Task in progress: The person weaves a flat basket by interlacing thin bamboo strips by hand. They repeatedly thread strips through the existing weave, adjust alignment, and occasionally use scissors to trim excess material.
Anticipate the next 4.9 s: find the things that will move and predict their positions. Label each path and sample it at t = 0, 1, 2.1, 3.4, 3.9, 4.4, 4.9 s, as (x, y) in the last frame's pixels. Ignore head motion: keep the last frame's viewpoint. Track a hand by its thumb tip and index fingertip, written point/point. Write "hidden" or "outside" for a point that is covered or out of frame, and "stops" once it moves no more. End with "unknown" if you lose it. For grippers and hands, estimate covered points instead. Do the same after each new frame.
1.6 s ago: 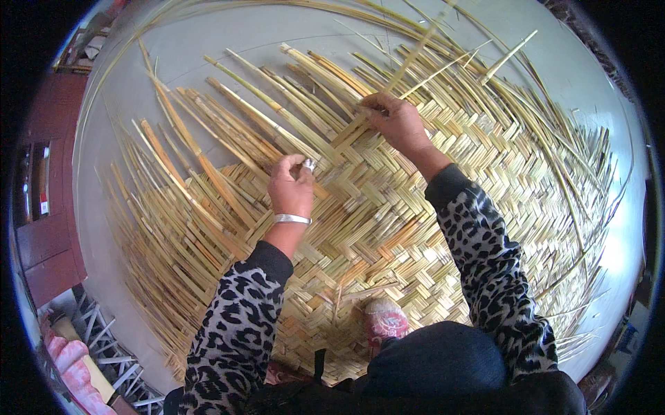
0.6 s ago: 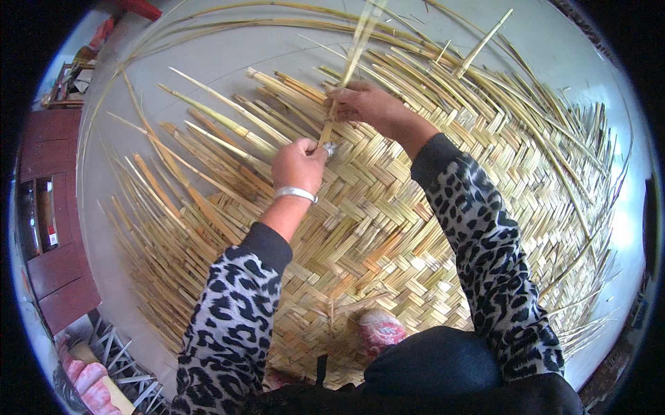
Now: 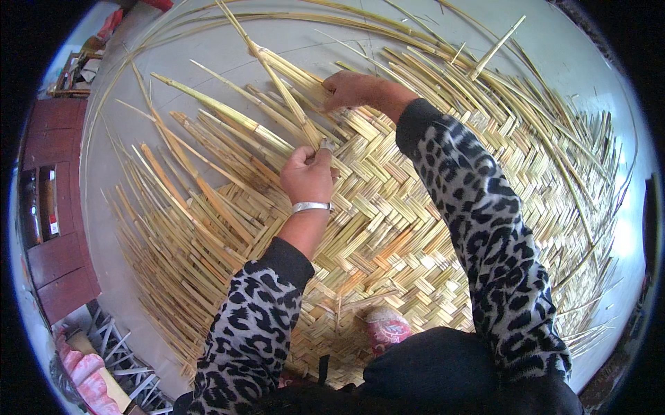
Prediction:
thin split bamboo strip: (288, 99) (306, 116) (373, 91) (392, 85) (358, 72) (318, 69) (318, 74)
left hand: (326, 147)/(325, 156) (330, 140)/(326, 145) (333, 135)/(332, 139) (370, 119)/(362, 105) (370, 102)/(360, 111) (361, 98)/(361, 108) (360, 96)/(357, 106)
right hand: (328, 112)/(329, 101) (331, 118)/(331, 117) (360, 103)/(357, 97) (380, 102)/(372, 98) (373, 70)/(377, 63) (350, 72)/(362, 58) (357, 88)/(363, 80)

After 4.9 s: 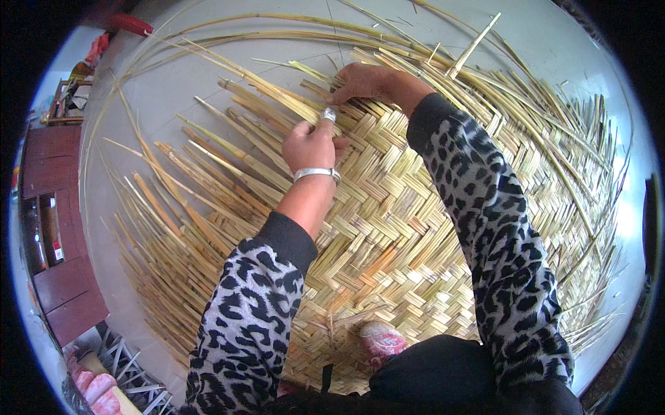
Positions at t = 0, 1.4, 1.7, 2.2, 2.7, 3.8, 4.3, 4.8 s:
thin split bamboo strip: (286, 98) (375, 105) (376, 102) hidden hidden hidden hidden hidden
long tan bamboo strip: hidden hidden hidden hidden hidden (534, 372) (544, 323) (576, 325)
left hand: (331, 115)/(329, 125) (359, 174)/(353, 151) (334, 259)/(329, 234) (290, 285)/(266, 263) (282, 296)/(253, 278) (259, 281)/(240, 261) (253, 272)/(242, 256) (255, 277)/(245, 266)
right hand: (330, 105)/(337, 94) (366, 139)/(358, 119) (369, 158)/(360, 141) (311, 208)/(305, 180) (297, 233)/(294, 191) (466, 285)/(478, 270) (517, 313)/(518, 316) (551, 298)/(549, 298)

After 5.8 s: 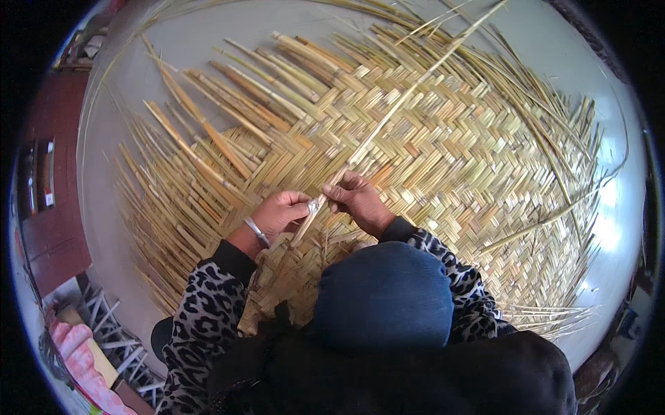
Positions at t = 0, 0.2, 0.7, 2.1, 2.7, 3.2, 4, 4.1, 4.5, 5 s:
long tan bamboo strip: (372, 137) (354, 145) (358, 158) (358, 173) (376, 159) (430, 144) (421, 162) stops
long pale bamboo strip: hidden hidden hidden hidden hidden hidden (517, 313) (516, 313) (515, 295) (547, 241)
left hand: (313, 206)/(316, 206) (306, 216)/(310, 218) (302, 224)/(295, 223) (273, 271)/(266, 269) (259, 281)/(250, 285) (247, 281)/(238, 283) (241, 251)/(239, 247) (242, 248)/(241, 244) (247, 235)/(247, 230) (258, 185)/(262, 178)
right hand: (327, 187)/(329, 190) (320, 191)/(320, 194) (314, 209)/(312, 210) (340, 187)/(341, 190) (373, 160)/(371, 158) (438, 141)/(437, 137) (508, 291)/(506, 297) (507, 299)/(504, 306) (505, 282)/(502, 286) (538, 232)/(535, 229)

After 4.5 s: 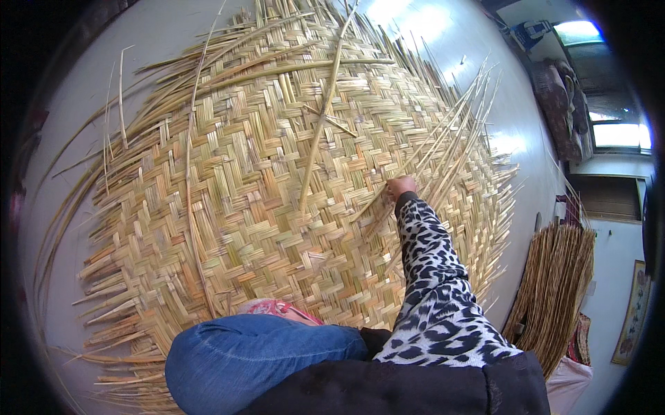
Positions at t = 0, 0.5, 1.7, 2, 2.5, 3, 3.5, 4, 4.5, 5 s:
long pale bamboo strip: (408, 174) (335, 133) (131, 310) (132, 330) (145, 336) (149, 335) (154, 322) (155, 317) (153, 316) (147, 322)
left hand: (228, 387)/(226, 384) (185, 362)/(183, 355) (186, 362)/(187, 356) (195, 373)/(196, 370) (201, 369)/(203, 371) (206, 367)/(209, 368) (216, 360)/(217, 362) (225, 362)/(232, 366) (227, 376)/(236, 381) (253, 376)/(257, 380)
right hand: (389, 179)/(393, 184) (325, 139)/(322, 142) (162, 327)/(161, 328) (166, 348)/(163, 347) (177, 342)/(180, 344) (182, 343)/(186, 343) (196, 349)/(199, 345) (178, 336)/(179, 331) (178, 307)/(179, 303) (143, 300)/(144, 298)

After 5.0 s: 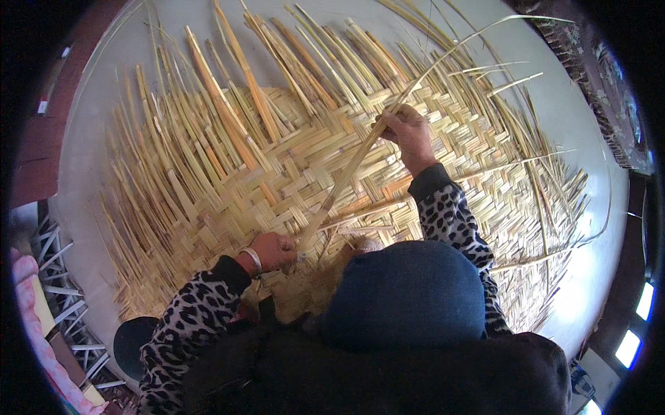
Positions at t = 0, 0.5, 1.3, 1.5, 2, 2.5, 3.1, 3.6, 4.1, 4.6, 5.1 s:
long pale bamboo strip: (379, 127) (255, 136) (246, 143) (229, 134) (169, 163) (170, 156) (195, 165) (200, 165) (188, 171) (178, 159) (225, 167)
left hand: (302, 256)/(291, 258) (248, 123)/(254, 108) (179, 126)/(181, 123) (139, 129)/(143, 124) (84, 227)/(80, 222) (174, 170)/(174, 165) (179, 175)/(184, 177) (193, 176)/(195, 176) (173, 173)/(182, 174) (189, 195)/(193, 176) (182, 205)/(181, 202)
right hand: (383, 113)/(381, 113) (254, 143)/(257, 155) (356, 170)/(371, 179) (389, 166)/(397, 164) (368, 110)/(378, 107) (199, 114)/(189, 114) (210, 153)/(213, 148) (201, 151)/(209, 151) (182, 144)/(189, 153) (165, 139)/(169, 142) (261, 125)/(256, 128)

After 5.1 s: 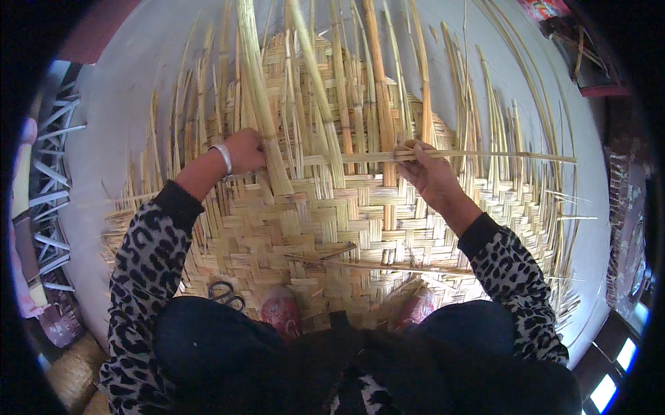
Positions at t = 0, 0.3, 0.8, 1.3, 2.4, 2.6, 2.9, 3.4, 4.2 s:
long pale bamboo strip: (348, 158) (370, 157) (407, 168) (395, 167) (370, 174) (383, 170) (347, 156) stops
left hand: (262, 162)/(260, 158) (257, 168)/(257, 161) (247, 170)/(244, 172) (255, 178)/(249, 174) (354, 185)/(358, 167) (363, 180)/(354, 173) (352, 165)/(342, 175) (356, 162)/(345, 172) (356, 162)/(346, 172)
right hand: (418, 147)/(407, 145) (441, 162)/(432, 159) (467, 166)/(452, 162) (482, 171)/(470, 164) (428, 159)/(415, 160) (414, 142)/(399, 147) (381, 141)/(392, 137) (373, 139)/(382, 134) (370, 139)/(379, 144)

